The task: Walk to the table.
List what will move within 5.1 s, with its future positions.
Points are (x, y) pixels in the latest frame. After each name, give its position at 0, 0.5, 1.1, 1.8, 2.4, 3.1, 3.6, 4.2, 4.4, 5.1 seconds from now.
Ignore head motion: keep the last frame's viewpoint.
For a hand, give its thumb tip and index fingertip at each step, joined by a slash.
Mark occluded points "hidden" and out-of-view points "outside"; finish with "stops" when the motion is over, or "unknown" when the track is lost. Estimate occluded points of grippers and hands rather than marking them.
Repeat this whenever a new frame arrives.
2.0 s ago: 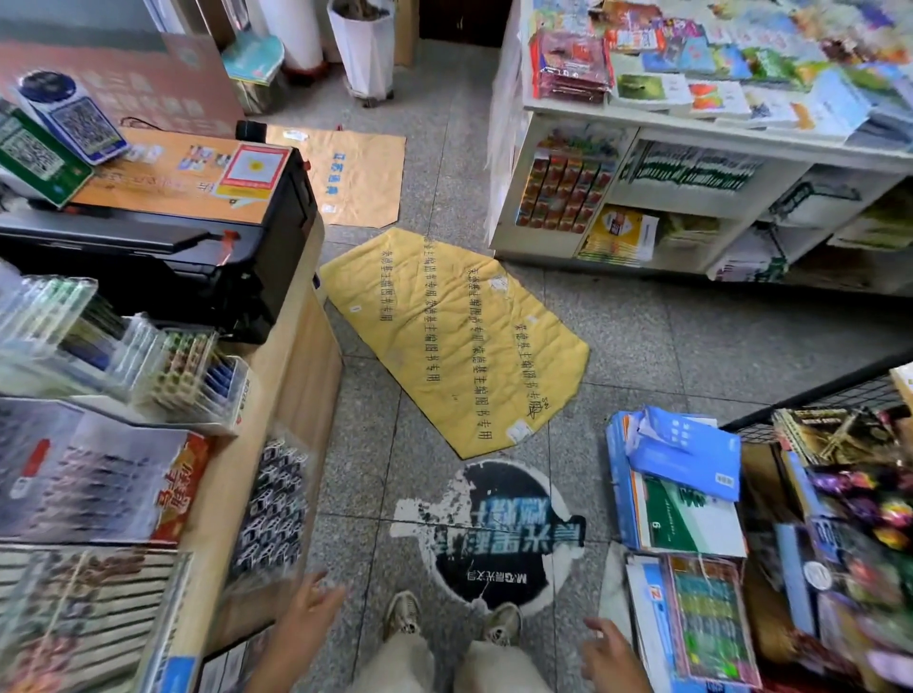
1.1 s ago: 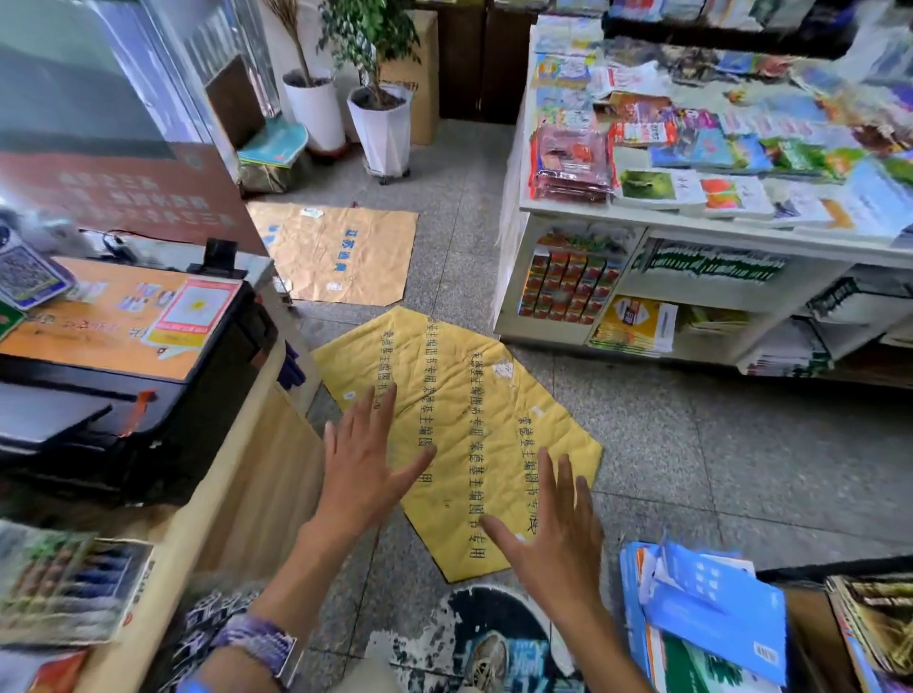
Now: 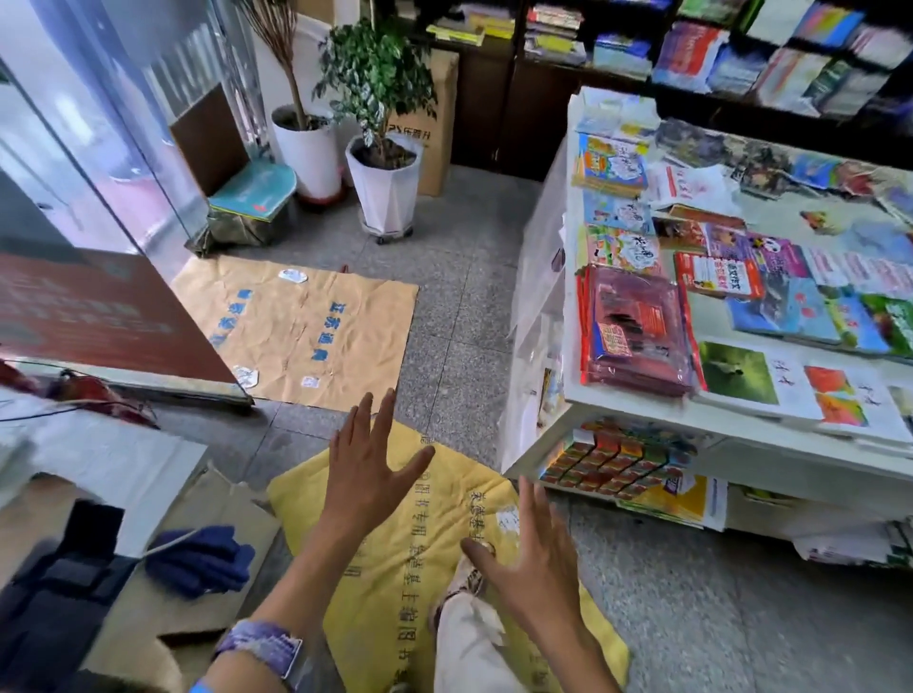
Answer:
left hand: (427, 451)/(387, 390) (451, 256)/(421, 228) (450, 136)/(432, 122) (488, 59)/(471, 51) (523, 37)/(513, 29) (552, 24)/(549, 10) (609, 17)/(613, 11) (677, 7)/(690, 10) (699, 20)/(716, 16) (766, 62)/(791, 57)
right hand: (467, 538)/(530, 471) (478, 286)/(509, 272) (459, 152)/(492, 154) (492, 81)/(515, 82) (525, 53)/(545, 70) (547, 44)/(568, 47) (596, 32)/(616, 44) (656, 24)/(675, 39) (673, 33)/(692, 45) (740, 65)/(752, 84)

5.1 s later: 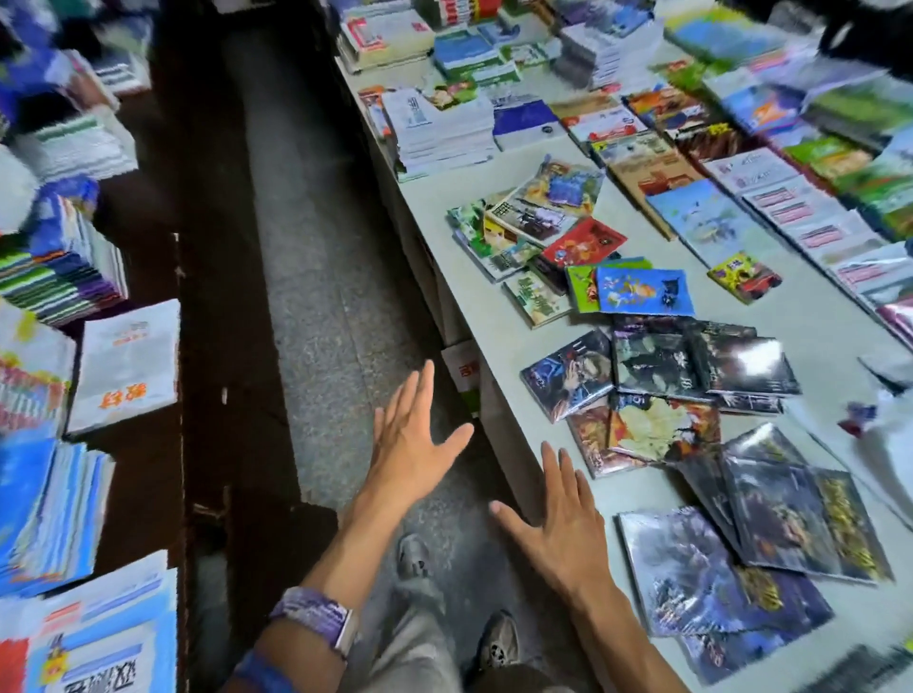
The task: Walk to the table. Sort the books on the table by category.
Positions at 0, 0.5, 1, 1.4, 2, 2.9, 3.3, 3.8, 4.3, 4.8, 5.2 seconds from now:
dark fantasy novels with gold titles: (785, 507) (785, 507) (785, 507) (787, 511) (793, 517) (732, 579) (728, 573) (763, 505) (737, 547) (763, 552) (783, 567)
blue-grey fantasy novels: (713, 593) (713, 593) (713, 593) (713, 593) (713, 593) (659, 591) (661, 609) hidden hidden hidden hidden
left hand: (472, 419)/(428, 355) (554, 324)/(538, 274) (651, 386)/(655, 335) (717, 448)/(725, 416) (716, 486)/(715, 489) (714, 555)/(676, 521) (745, 552)/(678, 519) (735, 508)/(726, 476) (716, 526)/(734, 473) (771, 527)/(762, 501) (670, 437)/(681, 421)
right hand: (498, 496)/(552, 436) (563, 378)/(626, 372) (659, 442)/(723, 465) (789, 528)/(816, 557) (792, 538)/(810, 557) (762, 567)/(788, 616) (778, 572)/(740, 611) (784, 531)/(839, 520) (733, 574)/(774, 552) (803, 575)/(806, 587) (717, 514)/(734, 508)

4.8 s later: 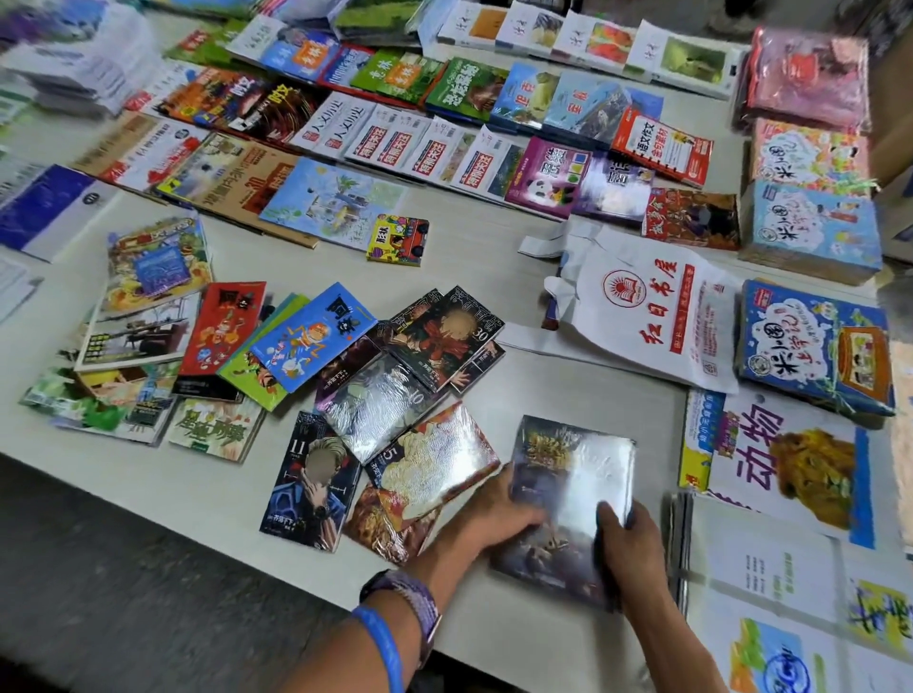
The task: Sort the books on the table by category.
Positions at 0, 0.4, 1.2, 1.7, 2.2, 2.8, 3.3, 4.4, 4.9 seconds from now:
dark fantasy novels with gold titles: (566, 507) (578, 508) (542, 473) stops
dark blue manga volume 11: (314, 480) (314, 480) (340, 491) (311, 486) (321, 478) hidden hidden hidden hidden
grey-green manga volume 10: (378, 404) (378, 404) (370, 398) (372, 407) (341, 428) (345, 396) (344, 396) (346, 391) (311, 365)
black manga volume 30: (447, 336) (447, 336) (447, 336) (447, 336) (447, 336) (447, 330) (438, 320) (439, 304) (348, 383)
left hand: (549, 514)/(534, 475) (428, 497)/(429, 460) (286, 477)/(287, 468) (264, 459)/(271, 451) (325, 422)/(325, 406) (324, 394)/(325, 382) (324, 397)/(325, 381) (326, 393)/(327, 383) (334, 385)/(323, 379)
right hand: (598, 510)/(607, 508) (513, 524)/(523, 495) (328, 387)/(419, 397) (360, 422)/(385, 421) (363, 430)/(372, 426) (422, 331)/(483, 345) (411, 321)/(472, 340) (437, 327)/(438, 327) (385, 367)/(411, 370)

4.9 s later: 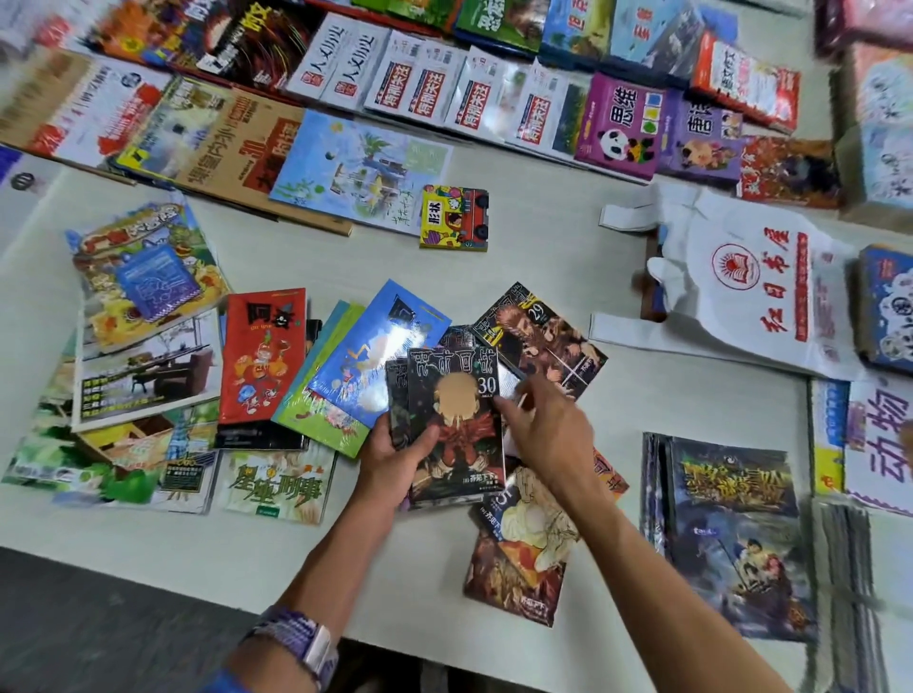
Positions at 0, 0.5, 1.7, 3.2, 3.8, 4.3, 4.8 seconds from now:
black manga volume 29: (542, 340) (540, 347) (450, 498) (610, 366) stops
manga bunch with purple volume 15: (464, 340) (464, 340) (464, 340) (432, 381) (482, 433) (453, 408) (467, 428)
left hand: (435, 425)/(418, 418) (436, 424)/(398, 404) (460, 525)/(428, 460) (414, 457)/(398, 410) (419, 438)/(416, 450) (444, 452)/(437, 405) (467, 462)/(441, 422)
right hand: (495, 397)/(519, 393) (549, 363)/(575, 371) (466, 519)/(481, 458) (444, 370)/(481, 388) (510, 442)/(538, 462) (477, 459)/(501, 417) (479, 464)/(490, 427)

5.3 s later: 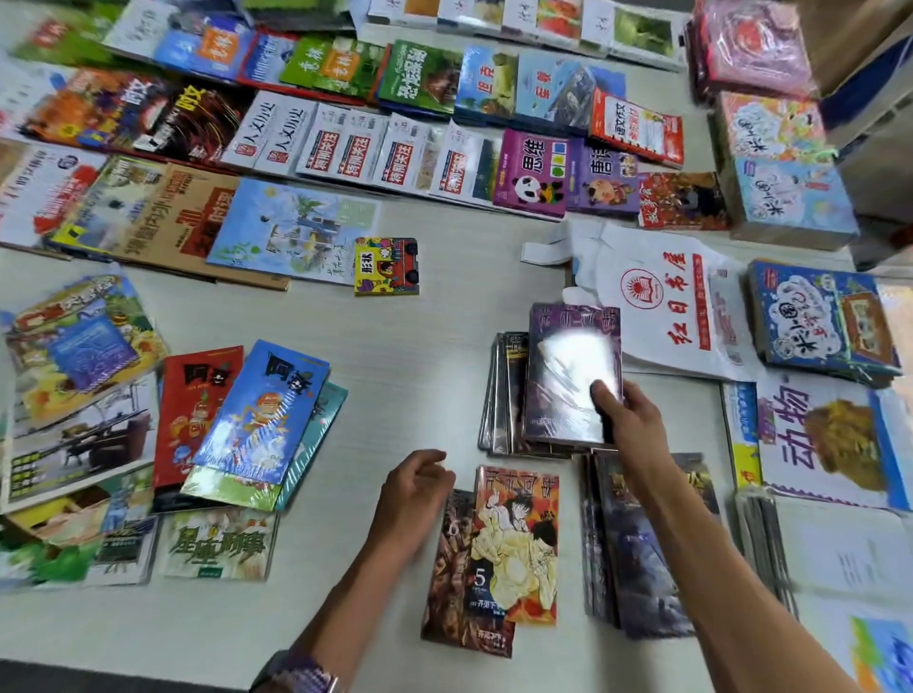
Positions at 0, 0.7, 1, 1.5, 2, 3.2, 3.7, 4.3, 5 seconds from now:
orange manga volume 5: (515, 544) (503, 541) (507, 549) (517, 538) (526, 507) (552, 383) stops
reddish-brown manga: (454, 579) (454, 579) (462, 605) (434, 541) (472, 489) hidden hidden hidden hidden
blue and green comic books: (264, 419) (264, 419) (264, 419) (264, 419) (264, 419) (264, 419) (264, 419) (270, 414) (306, 414)
red comic book: (193, 412) (193, 412) (193, 412) (193, 412) (193, 412) (193, 412) (193, 412) (198, 413) (229, 398)
left hand: (453, 475)/(449, 458) (475, 547)/(451, 531) (458, 542)/(446, 537) (409, 521)/(419, 517) (458, 484)/(480, 477) (534, 384)/(498, 385) (411, 463)/(400, 457) (142, 443)/(144, 435) (186, 440)/(193, 410)
right hand: (593, 390)/(589, 396) (490, 572)/(527, 536) (529, 569)/(540, 552) (546, 548)/(543, 524) (552, 502)/(552, 473) (583, 372)/(553, 374) (546, 497)/(544, 489) (257, 436)/(278, 445) (310, 445)/(314, 438)

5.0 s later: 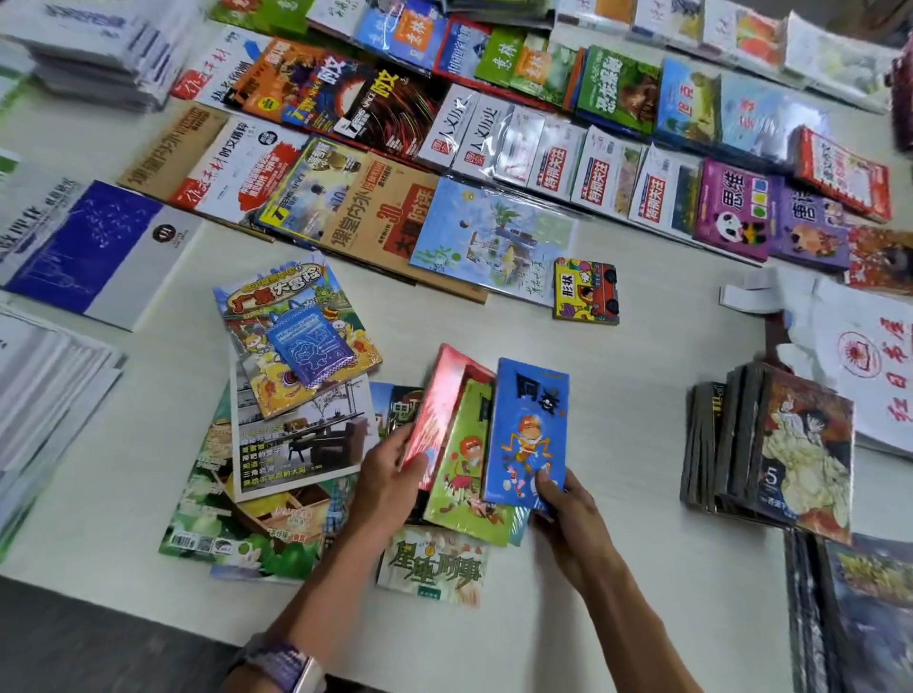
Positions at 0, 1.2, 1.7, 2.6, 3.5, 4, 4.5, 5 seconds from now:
blue and green comic books: (516, 440) (627, 540) (601, 532) (591, 522) stops
red comic book: (439, 412) (623, 487) hidden hidden hidden hidden hidden hidden
black Demon Slayer manga: (404, 410) (404, 410) (404, 410) (425, 457) (455, 531) (446, 534) stops
yellow cartoon magazine with blue packet: (300, 336) (300, 336) (300, 336) (300, 336) (300, 336) (294, 332) (306, 369) (320, 459)
white magazine with furniture photo: (302, 443) (302, 443) (302, 443) (302, 443) (302, 443) (317, 436) (317, 461) (300, 351)
left hand: (428, 459)/(424, 426) (614, 562)/(591, 505) (509, 524)/(512, 508) (347, 506)/(341, 460) (415, 548)/(417, 524) (267, 476)/(261, 421) (249, 464)/(259, 441) (286, 498)/(255, 487)
right hand: (534, 477)/(526, 467) (623, 571)/(630, 528) (612, 531)/(625, 502) (428, 453)/(465, 442) (480, 542)/(508, 500) (330, 357)/(361, 331) (339, 410)/(339, 390) (364, 517)/(377, 505)

